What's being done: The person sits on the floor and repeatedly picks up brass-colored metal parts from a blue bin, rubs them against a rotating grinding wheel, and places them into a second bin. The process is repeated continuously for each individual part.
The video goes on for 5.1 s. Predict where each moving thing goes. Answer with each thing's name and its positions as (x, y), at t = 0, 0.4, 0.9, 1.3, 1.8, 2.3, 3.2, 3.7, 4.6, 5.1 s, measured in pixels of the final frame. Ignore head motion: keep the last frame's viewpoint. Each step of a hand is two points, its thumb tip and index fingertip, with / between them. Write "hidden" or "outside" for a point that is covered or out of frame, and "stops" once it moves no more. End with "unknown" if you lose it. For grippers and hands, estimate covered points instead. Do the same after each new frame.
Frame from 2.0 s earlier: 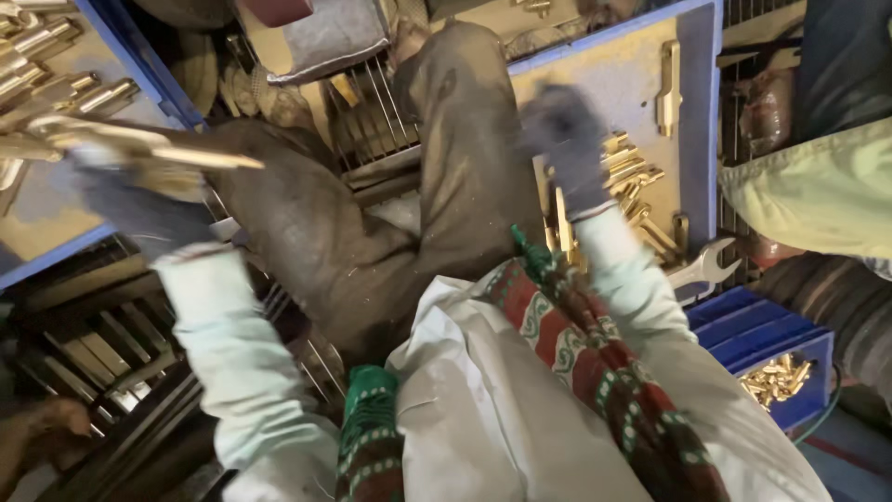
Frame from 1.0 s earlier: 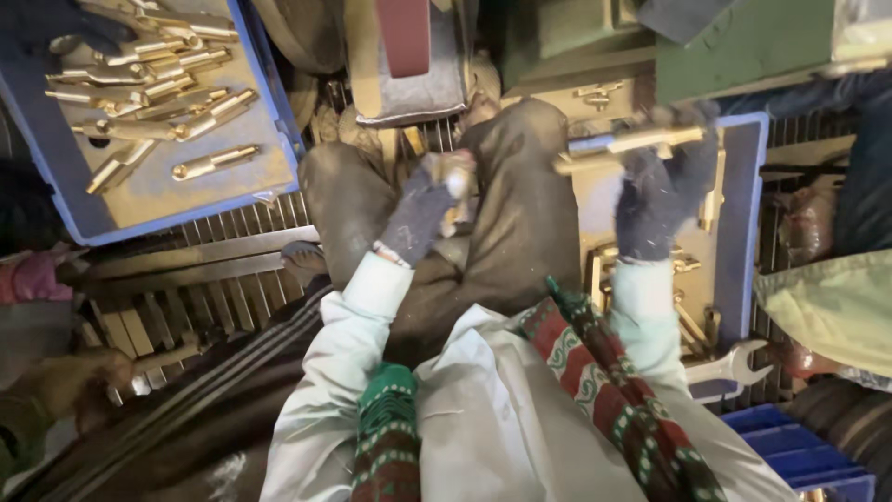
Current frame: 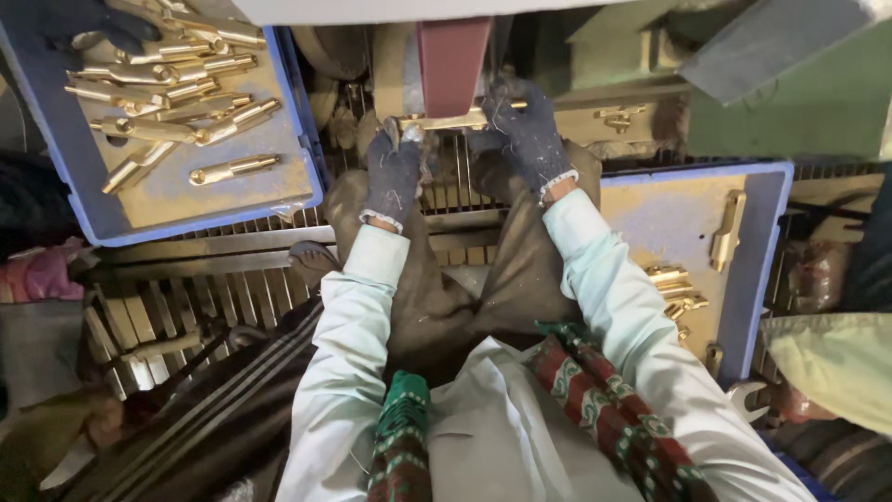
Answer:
brass lever part: (457, 120) (463, 116) (426, 113) (431, 115) (457, 145) (452, 117) (483, 152) (500, 122) (479, 99) (476, 113)
small worn rag pad: (408, 142) (402, 131) (377, 78) (387, 94) (382, 136) (387, 134) (405, 157) (439, 121) (422, 119) (411, 128)
left hand: (415, 132)/(413, 136) (417, 133)/(417, 120) (389, 84)/(384, 68) (399, 86)/(401, 93) (393, 152)/(387, 110) (397, 126)/(400, 118) (415, 169)/(424, 129) (448, 119)/(447, 107) (431, 117)/(433, 109) (427, 128)/(431, 112)
right hand: (489, 107)/(502, 91) (495, 126)/(504, 101) (436, 146)/(442, 129) (437, 151)/(442, 159) (480, 169)/(492, 127) (482, 106)/(492, 79) (522, 154)/(539, 94) (533, 112)/(543, 88) (509, 95)/(523, 72) (508, 106)/(518, 78)

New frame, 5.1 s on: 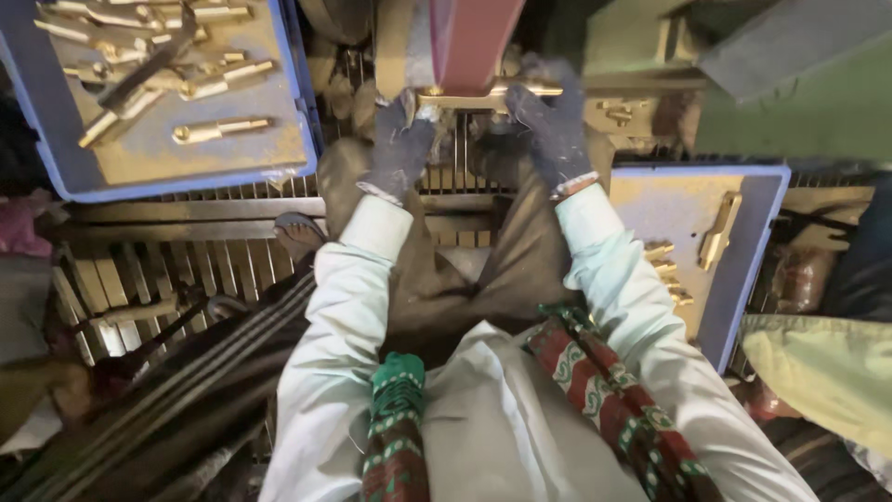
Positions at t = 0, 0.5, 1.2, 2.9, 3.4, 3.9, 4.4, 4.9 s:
brass lever part: (488, 96) (466, 139) (463, 142) (452, 154) (217, 34) (165, 13) stops
brass lever part: hidden hidden hidden hidden (619, 254) (665, 235) (516, 164) (477, 94)
small worn rag pad: (418, 109) (450, 124) (436, 115) (419, 139) (241, 89) (402, 170) (442, 176) (415, 121)
left hand: (435, 109)/(439, 94) (459, 129)/(460, 99) (446, 119)/(445, 103) (415, 127)/(418, 107) (201, 77)/(221, 62) (380, 151)/(412, 140) (454, 184)/(461, 156) (423, 112)/(431, 92)
right hand: (519, 96)/(530, 68) (457, 198)/(461, 132) (457, 144)/(449, 148) (499, 209)/(502, 186) (635, 228)/(656, 245) (677, 234)/(691, 218) (548, 179)/(573, 140) (501, 101)/(510, 78)

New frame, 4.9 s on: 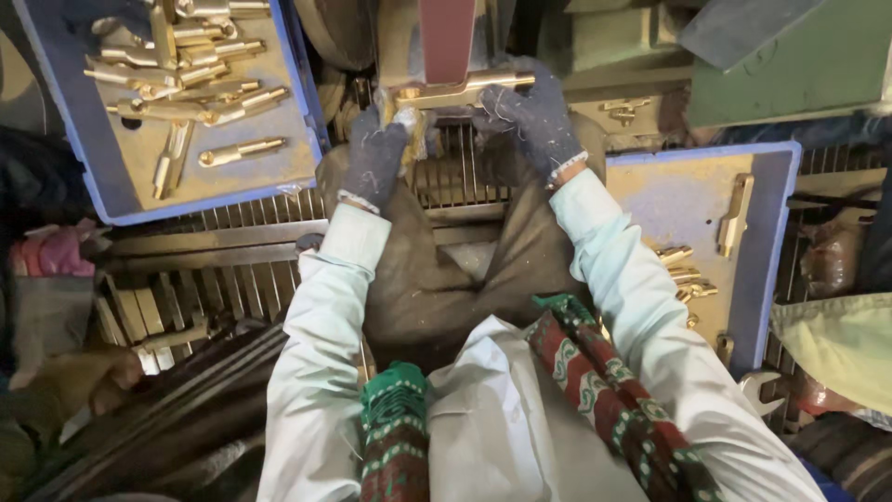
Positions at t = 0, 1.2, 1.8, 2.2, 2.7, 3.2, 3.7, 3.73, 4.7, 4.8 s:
brass lever part: (463, 89) (422, 88) (430, 90) (458, 108) (467, 103) (470, 99) (479, 90) (483, 99) (496, 102) (500, 93)
small worn rag pad: (401, 123) (370, 54) (392, 64) (382, 97) (400, 122) (417, 110) (404, 105) (404, 109) (438, 116) (436, 109)
left hand: (409, 113)/(416, 92) (385, 58)/(384, 39) (400, 64)/(386, 61) (394, 119)/(392, 91) (410, 120)/(408, 109) (424, 101)/(407, 98) (420, 119)/(416, 94) (420, 128)/(417, 93) (449, 111)/(450, 107) (448, 113)/(449, 104)
right hand: (489, 94)/(497, 69) (437, 128)/(440, 119) (441, 127)/(440, 124) (483, 141)/(492, 102) (496, 95)/(511, 71) (498, 83)/(511, 76) (515, 100)/(529, 72) (523, 109)/(536, 76) (527, 94)/(543, 75) (531, 92)/(555, 67)

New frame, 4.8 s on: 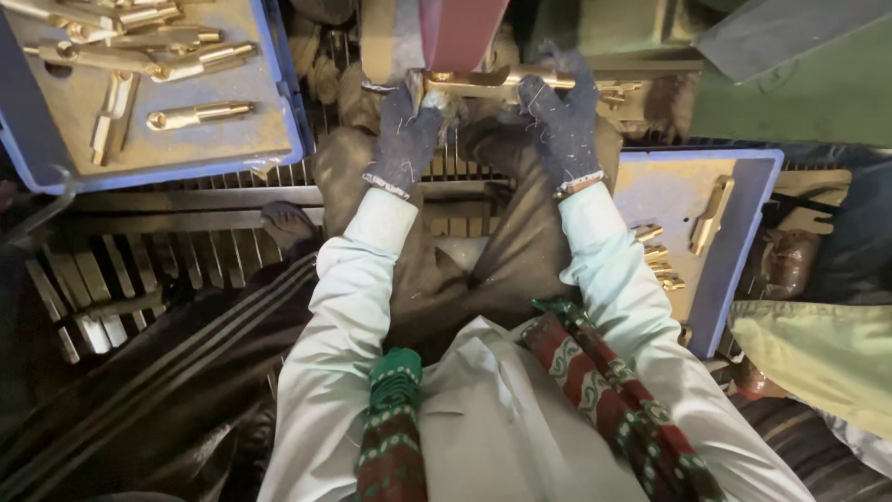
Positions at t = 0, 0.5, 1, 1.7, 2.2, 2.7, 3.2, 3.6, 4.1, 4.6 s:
brass lever part: (496, 82) (481, 92) (481, 139) (445, 129) (457, 126) (469, 184) (454, 142) (460, 130) (205, 103) (123, 37)
small worn rag pad: (425, 93) (409, 105) (409, 130) (425, 92) (426, 95) (450, 146) (436, 102) (437, 105) (193, 131) (289, 135)
left hand: (438, 99)/(439, 89) (423, 106)/(426, 104) (407, 129)/(424, 109) (431, 85)/(447, 86) (434, 121)/(437, 106) (453, 172)/(474, 140) (439, 104)/(452, 102) (442, 104)/(456, 102) (132, 98)/(176, 89) (251, 119)/(282, 89)
right hand: (531, 86)/(557, 60) (517, 93)/(551, 58) (511, 161)/(526, 130) (435, 183)/(436, 151) (455, 147)/(443, 142) (459, 244)/(445, 200) (440, 184)/(436, 170) (451, 147)/(438, 138) (635, 195)/(667, 189) (630, 221)/(657, 218)

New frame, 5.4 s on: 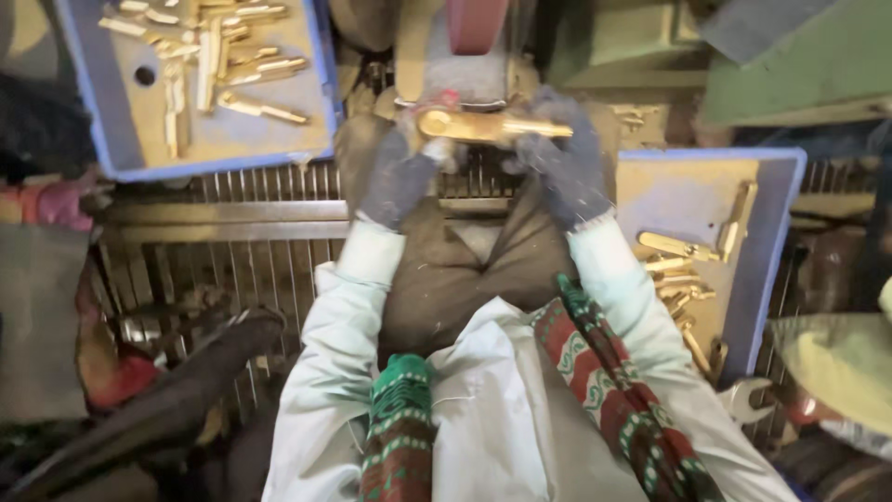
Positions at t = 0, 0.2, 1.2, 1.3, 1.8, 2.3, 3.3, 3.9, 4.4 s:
brass lever part: (493, 125) (490, 91) (482, 86) (464, 93) (451, 69) (446, 82) (495, 81) (501, 84) (538, 92)
small worn rag pad: (432, 128) (428, 107) (415, 78) (401, 77) (408, 40) (408, 55) (429, 95) (438, 97) (464, 91)
left hand: (449, 134)/(450, 97) (444, 111)/(449, 82) (441, 89)/(429, 58) (426, 83)/(418, 48) (425, 42)/(424, 39) (423, 50)/(415, 49) (440, 90)/(437, 87) (454, 91)/(455, 89) (484, 102)/(483, 62)
right hand: (524, 134)/(535, 109) (525, 95)/(532, 77) (509, 115)/(519, 79) (486, 125)/(497, 85) (458, 110)/(459, 116) (457, 116)/(462, 104) (527, 75)/(537, 66) (531, 69)/(544, 53) (569, 106)/(592, 67)

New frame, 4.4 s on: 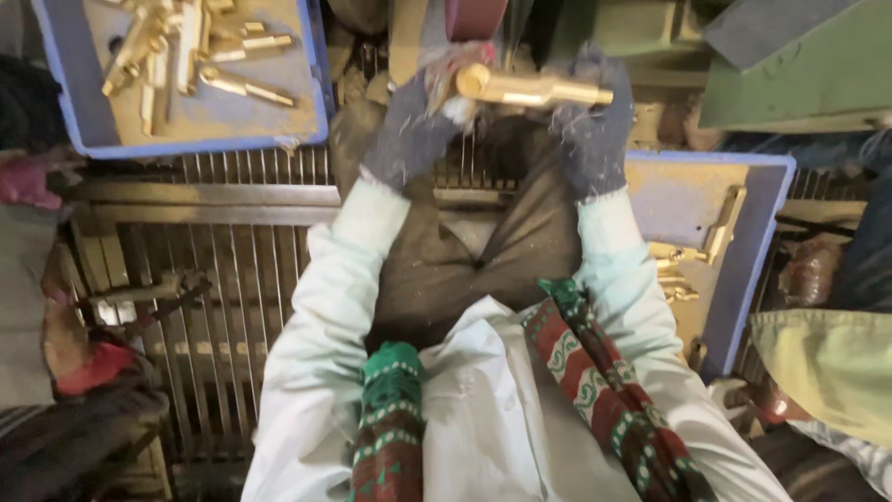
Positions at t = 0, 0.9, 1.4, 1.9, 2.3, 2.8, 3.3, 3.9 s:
brass lever part: (532, 89) (531, 81) (508, 89) (510, 112) (500, 156) (476, 133) (483, 108) (485, 161)
small worn rag pad: (453, 84) (464, 90) (439, 99) (432, 107) (467, 130) (454, 93) (453, 81) (466, 129)
left hand: (474, 98)/(475, 54) (472, 94)/(467, 94) (452, 101)/(445, 103) (449, 113)/(450, 87) (480, 144)/(484, 106) (467, 92)/(478, 91) (464, 101)/(464, 88) (479, 137)/(491, 104)
right hand: (564, 105)/(590, 64) (560, 84)/(581, 64) (542, 89)/(573, 64) (536, 122)/(561, 90) (484, 197)/(497, 136) (468, 174)/(466, 152) (477, 117)/(465, 118) (464, 216)/(469, 157)

